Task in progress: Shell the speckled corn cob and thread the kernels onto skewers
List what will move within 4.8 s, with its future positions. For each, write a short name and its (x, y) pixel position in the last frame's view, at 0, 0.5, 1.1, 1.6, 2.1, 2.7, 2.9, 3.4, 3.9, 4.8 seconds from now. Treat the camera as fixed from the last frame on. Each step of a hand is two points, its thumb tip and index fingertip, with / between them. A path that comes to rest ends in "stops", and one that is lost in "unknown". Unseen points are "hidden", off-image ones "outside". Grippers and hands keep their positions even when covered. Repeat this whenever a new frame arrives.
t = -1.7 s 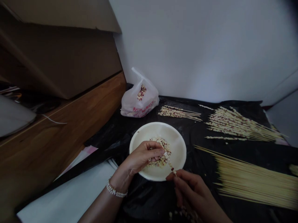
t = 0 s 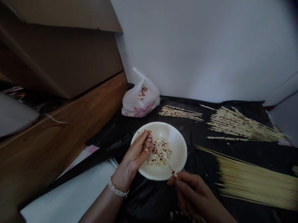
left hand: (148, 133)/(150, 132) (149, 133)/(148, 128) (149, 133)/(148, 128) (150, 135)/(148, 127) (150, 135)/(149, 127) (151, 136)/(147, 127) (151, 136)/(147, 127) (150, 135)/(147, 126) (150, 135)/(148, 127) (151, 135)/(150, 128)

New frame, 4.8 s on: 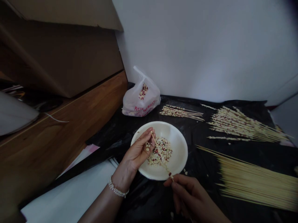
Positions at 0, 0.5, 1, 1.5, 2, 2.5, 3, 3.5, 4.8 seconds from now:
bamboo skewer with corn kernels: (169, 172) (168, 172) (169, 172) (173, 166) (173, 167) (172, 169) (170, 170) (168, 171) (168, 171)
handful of speckled corn kernels: (148, 146) (148, 146) (151, 149) (154, 150) (151, 148) (148, 146) (144, 145) (145, 145) (148, 146)
left hand: (151, 135)/(151, 128) (151, 134)/(150, 129) (157, 137)/(156, 136) (158, 142)/(160, 135) (154, 140)/(156, 131) (150, 136)/(152, 131) (147, 133)/(148, 129) (148, 134)/(148, 127) (149, 133)/(150, 129)
right hand: (169, 181)/(163, 189) (169, 181)/(163, 189) (170, 181)/(163, 189) (174, 176)/(166, 182) (174, 177)/(166, 184) (173, 179)/(166, 185) (171, 180)/(165, 186) (169, 182)/(164, 190) (170, 181)/(163, 189)

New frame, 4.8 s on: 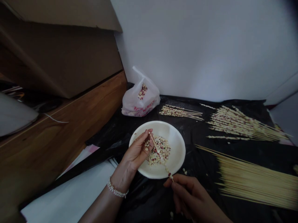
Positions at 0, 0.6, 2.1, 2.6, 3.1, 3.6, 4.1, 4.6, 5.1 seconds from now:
left hand: (149, 133)/(150, 129) (155, 135)/(156, 135) (153, 142)/(153, 131) (150, 136)/(150, 128) (149, 135)/(150, 127) (150, 135)/(149, 127) (150, 134)/(148, 127) (149, 134)/(149, 128) (150, 134)/(150, 129)

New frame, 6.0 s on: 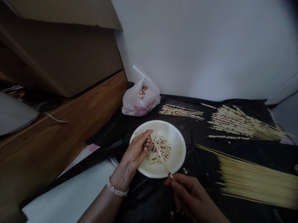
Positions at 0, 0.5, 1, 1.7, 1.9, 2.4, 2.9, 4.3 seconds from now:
bamboo skewer with corn kernels: (168, 170) (168, 170) (168, 169) (172, 166) (173, 165) (173, 165) (171, 166) (168, 170)
handful of speckled corn kernels: (146, 147) (147, 147) (147, 148) (153, 155) (151, 147) (148, 149) (147, 147) (147, 145)
left hand: (151, 132)/(152, 132) (153, 132)/(152, 134) (154, 133)/(155, 134) (164, 142)/(165, 144) (156, 142)/(156, 132) (151, 137)/(153, 132) (149, 134)/(153, 129) (148, 134)/(147, 128)
right hand: (168, 180)/(163, 187) (169, 179)/(163, 187) (169, 179)/(163, 187) (173, 175)/(165, 181) (174, 174)/(166, 178) (174, 174)/(167, 181) (172, 177)/(166, 185) (169, 178)/(164, 187)

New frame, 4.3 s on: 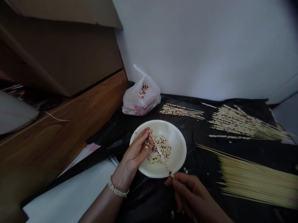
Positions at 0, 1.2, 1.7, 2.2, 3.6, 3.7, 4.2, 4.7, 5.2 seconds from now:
bamboo skewer with corn kernels: (169, 169) (169, 169) (170, 168) (173, 165) (169, 169) stops
handful of speckled corn kernels: (147, 144) (148, 145) (150, 150) (151, 147) (148, 143) (148, 143) (148, 143) (148, 142) (149, 139)
left hand: (149, 133)/(147, 127) (152, 133)/(152, 131) (160, 137)/(160, 139) (153, 149)/(157, 132) (150, 134)/(149, 129) (150, 134)/(150, 128) (150, 134)/(150, 129) (150, 135)/(150, 127) (152, 138)/(153, 129)

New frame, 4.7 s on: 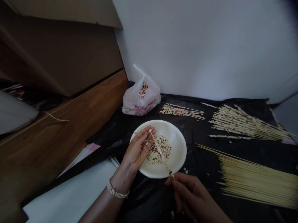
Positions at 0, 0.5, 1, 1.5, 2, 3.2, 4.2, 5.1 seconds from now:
left hand: (149, 135)/(150, 127) (152, 138)/(153, 129) (149, 134)/(153, 129) (149, 134)/(150, 128) (150, 134)/(151, 128) (153, 134)/(152, 129) (153, 133)/(154, 132) (155, 141)/(157, 131)

